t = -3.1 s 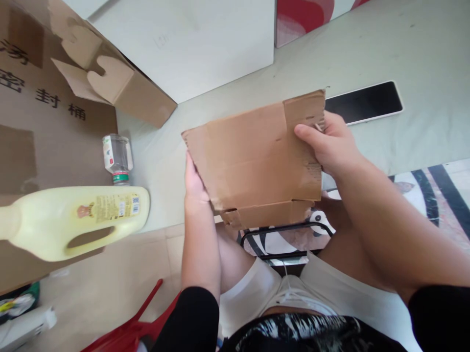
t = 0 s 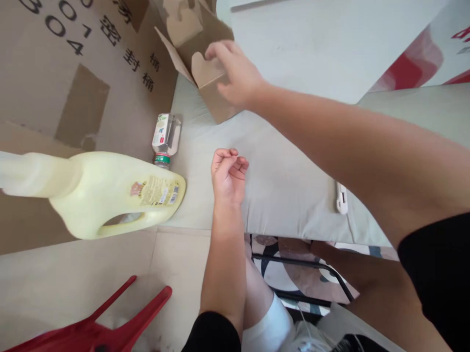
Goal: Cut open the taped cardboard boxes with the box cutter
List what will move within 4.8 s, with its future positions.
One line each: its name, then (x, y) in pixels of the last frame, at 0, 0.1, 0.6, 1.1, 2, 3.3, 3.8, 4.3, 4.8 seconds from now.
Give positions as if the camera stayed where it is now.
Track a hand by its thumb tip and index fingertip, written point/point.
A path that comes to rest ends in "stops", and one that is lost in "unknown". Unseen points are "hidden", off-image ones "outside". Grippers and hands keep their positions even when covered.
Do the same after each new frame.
small cardboard box with yellowish tape patches: (206, 61) (200, 64) (229, 111) (415, 201) (370, 199) (443, 138) outside (441, 165) (394, 160)
white box cutter: (342, 198) (342, 198) (342, 198) (342, 198) (342, 198) (342, 198) (342, 198) (342, 198) (344, 177)
left hand: (238, 158)/(225, 159) (232, 158)/(220, 159) (197, 162)/(191, 161) (222, 166)/(256, 157) (279, 150)/(281, 145) unknown
right hand: (226, 89)/(209, 65) (221, 81)/(206, 46) (263, 114)/(257, 116) (372, 205)/(399, 178) (371, 240)/(359, 208) (346, 233)/(340, 187) (381, 227)/(375, 181) (369, 219)/(350, 185) (338, 198)/(330, 189)

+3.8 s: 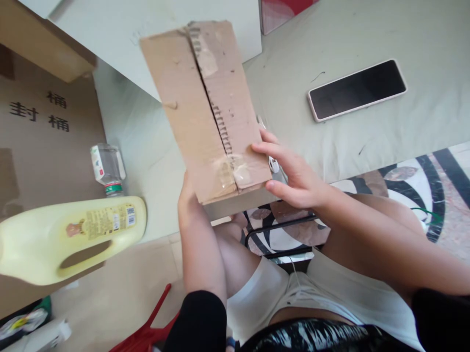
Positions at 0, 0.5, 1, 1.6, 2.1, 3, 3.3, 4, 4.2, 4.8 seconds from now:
small cardboard box with yellowish tape patches: (207, 112) (215, 130) (213, 133) (231, 134) (234, 131) (234, 129) (236, 131) (242, 128) stops
white box cutter: (270, 156) (270, 156) (266, 142) (307, 123) (329, 214) (305, 204) (304, 201) (319, 202) (335, 205) (347, 207)
right hand: (264, 189)/(244, 149) (259, 184)/(241, 157) (268, 164)/(265, 157) (317, 146)/(291, 139) (286, 220)/(296, 217) (278, 191)/(277, 186) (284, 189)/(278, 189) (291, 189)/(287, 190) (300, 186)/(293, 189) (285, 197)/(280, 178)

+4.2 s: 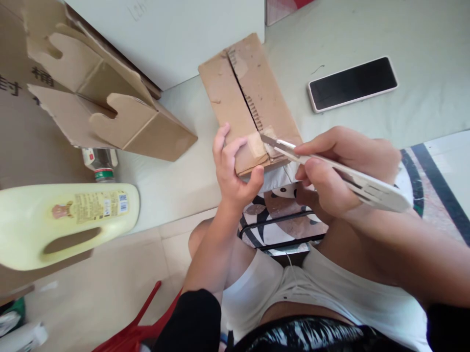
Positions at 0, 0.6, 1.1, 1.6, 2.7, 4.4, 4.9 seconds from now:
small cardboard box with yellowish tape patches: (250, 103) (246, 102) (247, 103) (245, 106) (233, 107) (254, 130) (258, 136)
white box cutter: (334, 174) (347, 168) (332, 176) (384, 162) (290, 118) stops
left hand: (264, 174)/(246, 141) (263, 175)/(245, 139) (266, 174)/(244, 140) (249, 172)/(224, 131) (180, 146)/(199, 148) (193, 142)/(192, 146) unknown
right hand: (301, 160)/(294, 163) (288, 166)/(284, 148) (278, 174)/(274, 163) (291, 165)/(288, 143) (282, 151)/(275, 136) (347, 107)/(335, 122) (331, 110)/(327, 129)

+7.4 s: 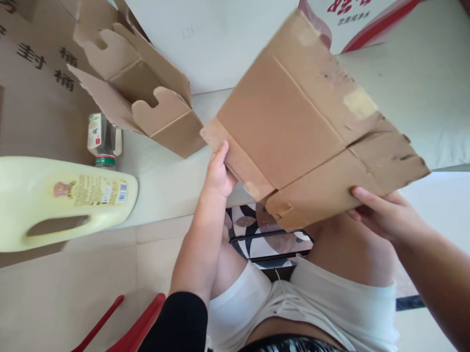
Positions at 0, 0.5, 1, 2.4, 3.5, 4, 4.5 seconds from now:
small cardboard box with clear tape and torn surface: (140, 90) (140, 90) (140, 90) (232, 144) (245, 152) stops
left hand: (223, 138)/(234, 137) (241, 142)/(254, 149) (232, 138)/(242, 148) (147, 142)/(161, 124) (203, 132)/(204, 124) (203, 136)/(206, 125) (205, 135)/(208, 122)

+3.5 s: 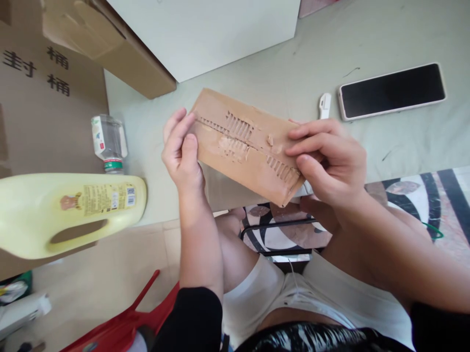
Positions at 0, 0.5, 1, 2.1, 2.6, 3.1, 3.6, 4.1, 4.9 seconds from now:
small cardboard box with clear tape and torn surface: (248, 147) (249, 145) (249, 146) (230, 123) (264, 72) (259, 105) (247, 122) stops
white box cutter: (325, 107) (325, 107) (325, 107) (325, 107) (325, 107) (325, 107) (325, 107) (309, 126) (409, 78)
left hand: (191, 130)/(194, 118) (190, 136)/(196, 120) (193, 135)/(198, 116) (156, 136)/(165, 122) unknown
right hand: (299, 157)/(287, 161) (300, 158)/(287, 165) (302, 159)/(289, 167) (305, 127)/(281, 155) (291, 167)/(276, 120) (304, 149)/(283, 130) (305, 149)/(281, 144) (298, 149)/(299, 147) (341, 124)/(344, 112)

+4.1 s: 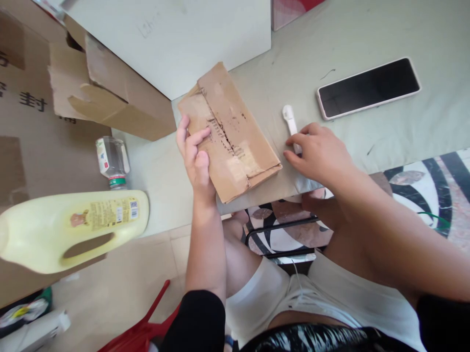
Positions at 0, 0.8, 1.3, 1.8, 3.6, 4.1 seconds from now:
small cardboard box with clear tape and torn surface: (229, 134) (230, 134) (237, 126) (238, 125) hidden (216, 118)
white box cutter: (292, 129) (353, 86) (350, 165) (347, 155) (374, 176) (359, 137)
left hand: (201, 155)/(209, 136) (201, 157)/(208, 135) (228, 177)/(234, 144) (227, 175)/(238, 144) unknown
right hand: (285, 151)/(287, 149) (302, 132)/(310, 118) (292, 157)/(287, 154) (305, 148)/(294, 149) (317, 171)/(310, 174) (326, 122)/(320, 125)

